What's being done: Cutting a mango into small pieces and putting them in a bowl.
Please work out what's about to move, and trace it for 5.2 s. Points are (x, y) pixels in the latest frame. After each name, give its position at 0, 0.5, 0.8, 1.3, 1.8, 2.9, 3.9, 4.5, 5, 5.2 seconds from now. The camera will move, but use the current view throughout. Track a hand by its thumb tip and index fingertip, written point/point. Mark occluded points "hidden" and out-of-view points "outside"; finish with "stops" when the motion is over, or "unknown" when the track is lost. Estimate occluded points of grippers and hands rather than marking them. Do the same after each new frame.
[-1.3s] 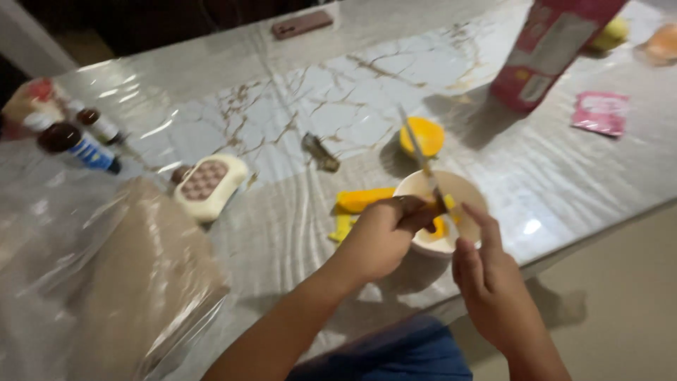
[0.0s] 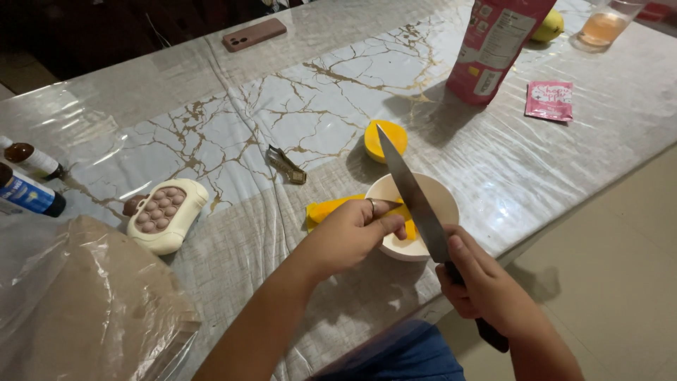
kitchen knife with black handle: (436, 243) (449, 251) (449, 249) (452, 231) (425, 247) (424, 240) (448, 243) (421, 260) (423, 254) (424, 253)
peeled mango slice: (397, 213) (378, 211) (382, 210) (376, 208) (389, 208) (402, 217) (370, 198) (392, 204) (399, 209) (402, 209)
left hand: (401, 219)/(408, 231) (388, 217)/(398, 218) (388, 218)/(392, 202) (377, 219)/(383, 204) (387, 221)/(394, 211) (392, 234)/(406, 227) (374, 207)/(384, 216) (385, 217)/(395, 218) (391, 225)/(391, 221) (393, 226)/(391, 219)
right hand: (454, 237)/(427, 237) (473, 242)/(456, 263) (451, 258)/(436, 224) (447, 248)/(439, 199) (433, 257)/(419, 234) (442, 251)/(421, 270) (461, 248)/(437, 218) (436, 268)/(419, 244) (431, 266)/(414, 251) (433, 265)/(414, 249)

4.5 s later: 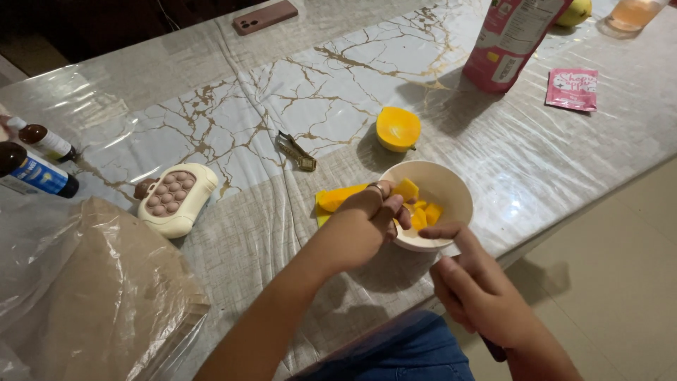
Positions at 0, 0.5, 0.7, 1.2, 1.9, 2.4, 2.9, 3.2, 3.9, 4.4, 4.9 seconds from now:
kitchen knife with black handle: (432, 248) (434, 242) (435, 241) (437, 239) (434, 233) (436, 229) (437, 229) (434, 226) (452, 223) (454, 230) (512, 162)
peeled mango slice: (404, 190) (411, 196) (415, 195) (424, 199) (425, 197) (428, 191) (432, 194) (430, 194) (427, 208) hidden hidden
left hand: (397, 203)/(407, 206) (403, 211)/(403, 208) (405, 212)/(403, 206) (411, 217)/(414, 206) (407, 209)/(415, 202) (408, 212)/(418, 206) (408, 211)/(421, 205) (410, 210)/(422, 210) (418, 208)/(426, 201) (426, 215)/(431, 192) (391, 197)/(415, 175)
right hand: (447, 257)/(430, 232) (442, 254)/(425, 239) (444, 254)/(425, 237) (446, 252)/(429, 237) (444, 248)/(427, 238) (447, 246)/(427, 238) (450, 243)/(429, 242) (446, 241)/(427, 244) (471, 224)/(437, 227) (481, 226)/(431, 245) (509, 190)/(533, 173)

